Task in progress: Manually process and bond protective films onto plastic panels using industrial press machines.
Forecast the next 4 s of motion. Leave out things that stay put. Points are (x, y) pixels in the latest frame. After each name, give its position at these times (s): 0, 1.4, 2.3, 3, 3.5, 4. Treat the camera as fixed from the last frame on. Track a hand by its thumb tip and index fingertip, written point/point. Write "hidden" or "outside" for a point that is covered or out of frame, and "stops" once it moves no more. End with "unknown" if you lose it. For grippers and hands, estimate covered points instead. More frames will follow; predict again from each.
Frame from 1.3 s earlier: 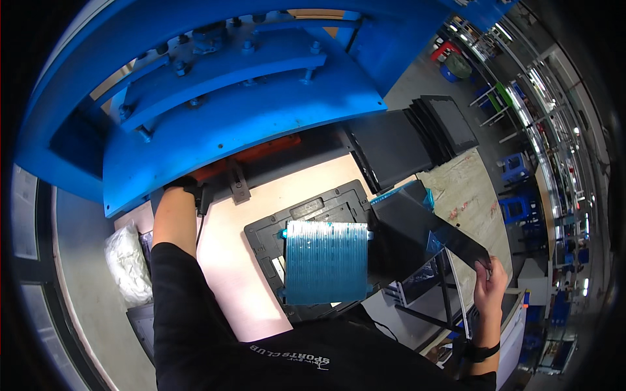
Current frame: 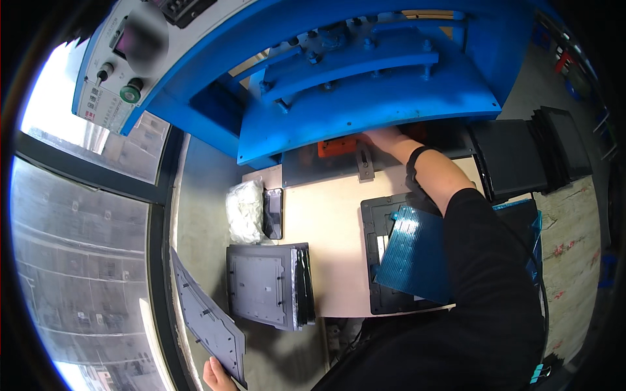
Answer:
gray plastic panel: (208, 318) (222, 332) (231, 303) (242, 335) (241, 297) (298, 261)
black plastic panel with film: hidden hidden (362, 132) (356, 131) (384, 138) (384, 138)
left hand: (214, 360)/(218, 355) (223, 365)/(226, 363) (227, 344)/(237, 347) (240, 374)/(252, 380) (231, 343)/(242, 351) (259, 310)/(260, 325)
right hand: (359, 127)/(358, 120) (335, 163)/(330, 136) (400, 164)/(402, 127) (392, 166)/(394, 130) (445, 194)/(442, 163) unknown

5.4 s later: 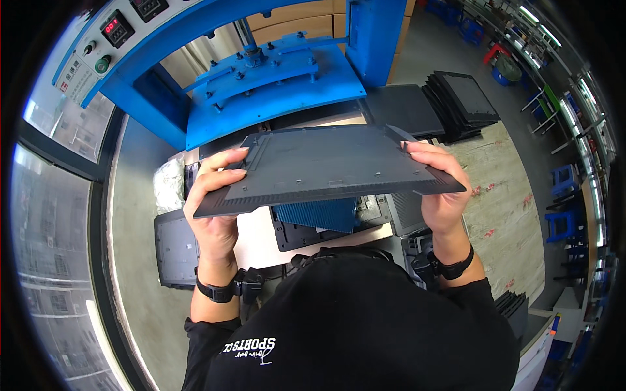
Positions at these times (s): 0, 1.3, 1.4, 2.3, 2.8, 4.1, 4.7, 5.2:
gray plastic panel: (328, 166) (305, 165) (305, 167) (281, 165) (279, 165) (202, 173) (372, 135) (471, 126)
left hand: (235, 215)/(240, 171) (232, 184)/(222, 169) (234, 185)/(225, 172) (202, 196)/(180, 160) (215, 185)/(207, 174) (214, 169)/(220, 153) (284, 143)/(303, 141) (298, 173)/(304, 169)
right hand: (413, 171)/(417, 155) (407, 179)/(398, 159) (407, 179)/(399, 159) (401, 177)/(396, 156) (396, 161)/(396, 137) (403, 165)/(419, 124) (428, 189)/(414, 189) (503, 164)/(492, 157)

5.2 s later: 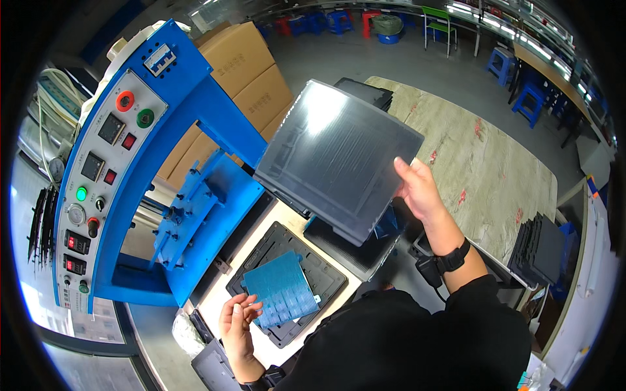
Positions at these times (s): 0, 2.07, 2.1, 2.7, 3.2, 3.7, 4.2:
gray plastic panel: (337, 159) (352, 106) stops
stack of dark plastic panels: (368, 95) (368, 95) (368, 95) (356, 121) stops
left hand: (235, 304)/(241, 295) (377, 191)/(364, 177) (379, 186)/(366, 175) (360, 175)/(354, 177) (344, 159)/(345, 158) stops
right hand: (399, 157)/(387, 158) (404, 155)/(407, 147) (402, 152)/(405, 144) (391, 127)/(390, 124) (383, 126)/(380, 126) stops

